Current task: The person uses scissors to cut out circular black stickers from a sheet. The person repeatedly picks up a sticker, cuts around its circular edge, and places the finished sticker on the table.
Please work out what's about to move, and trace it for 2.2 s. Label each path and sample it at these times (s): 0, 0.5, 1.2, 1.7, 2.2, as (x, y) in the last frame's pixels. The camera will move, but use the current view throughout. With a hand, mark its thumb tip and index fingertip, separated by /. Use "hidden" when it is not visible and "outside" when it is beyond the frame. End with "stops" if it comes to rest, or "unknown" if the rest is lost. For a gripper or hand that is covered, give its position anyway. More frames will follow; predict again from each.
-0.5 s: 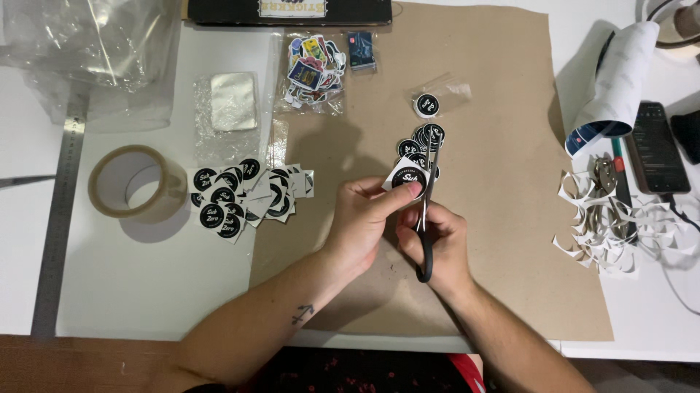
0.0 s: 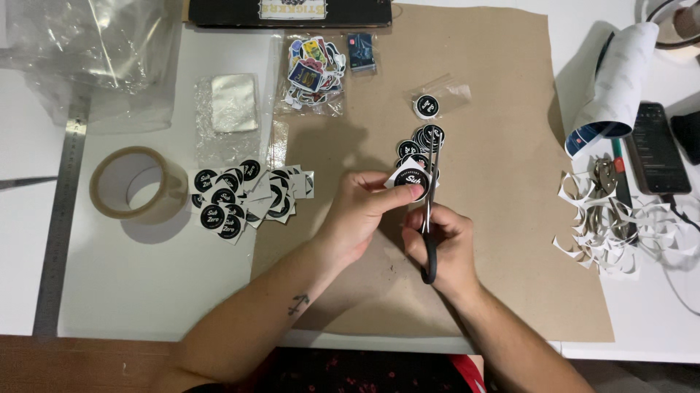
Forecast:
left hand: (426, 190)/(417, 189) (429, 192)/(421, 182) (443, 192)/(415, 208) (422, 197)/(416, 184) (415, 193)/(410, 186)

